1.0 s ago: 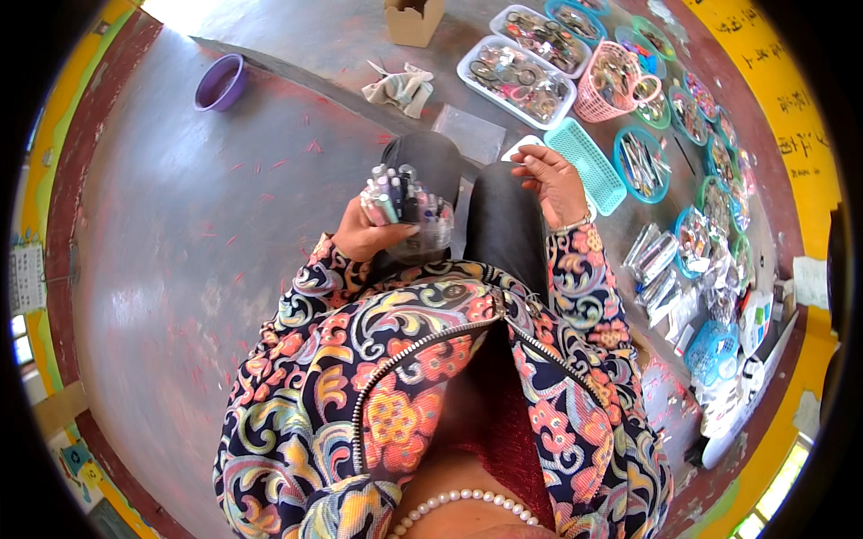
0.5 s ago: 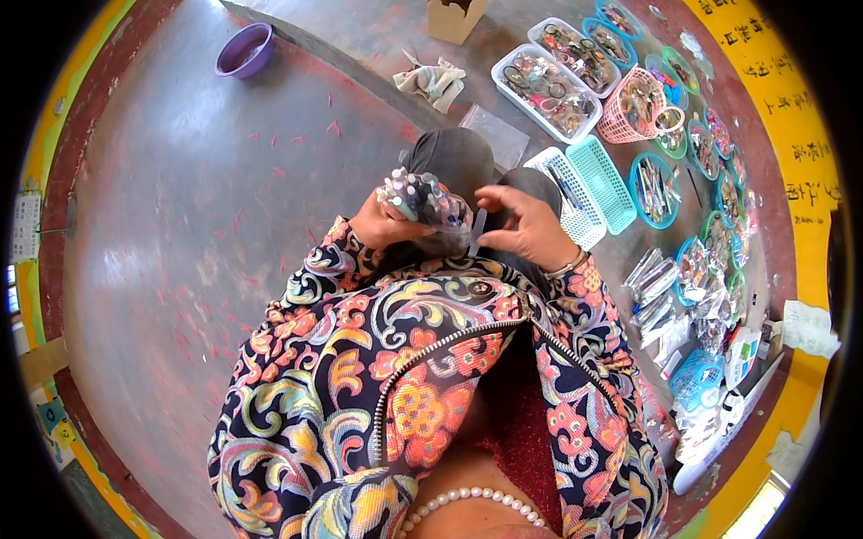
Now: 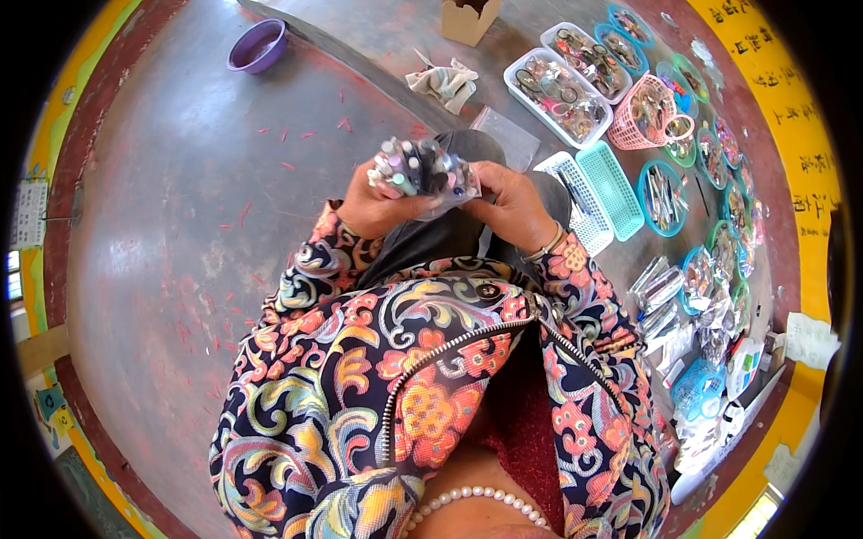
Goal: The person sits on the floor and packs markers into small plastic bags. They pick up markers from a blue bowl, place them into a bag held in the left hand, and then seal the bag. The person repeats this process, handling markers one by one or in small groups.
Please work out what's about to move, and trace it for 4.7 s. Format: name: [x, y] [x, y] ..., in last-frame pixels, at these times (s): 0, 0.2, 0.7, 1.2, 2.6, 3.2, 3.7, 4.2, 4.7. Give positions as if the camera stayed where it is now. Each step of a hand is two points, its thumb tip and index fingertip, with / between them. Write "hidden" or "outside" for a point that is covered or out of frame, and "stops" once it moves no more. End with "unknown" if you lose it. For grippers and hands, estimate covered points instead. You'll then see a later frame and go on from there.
bundle of markers in a clear plastic bag: [423, 177] [428, 183] [428, 191] [433, 196] [431, 194] stops
clear pen with red grip: hidden hidden hidden hidden hidden hidden [461, 192] [471, 187] [554, 183]
left hand: [433, 205]/[437, 162] [440, 211]/[444, 166] [437, 222]/[445, 157] [444, 226]/[450, 161] [450, 219]/[443, 171] [446, 219]/[445, 168] [453, 221]/[433, 133] [443, 212]/[437, 144] [437, 205]/[430, 145]
right hand: [468, 204]/[457, 177] [470, 206]/[462, 182] [475, 203]/[484, 191] [477, 204]/[486, 203] [466, 196]/[469, 201] [472, 205]/[474, 187] [466, 201]/[471, 189] [481, 195]/[477, 174] [595, 169]/[593, 156]

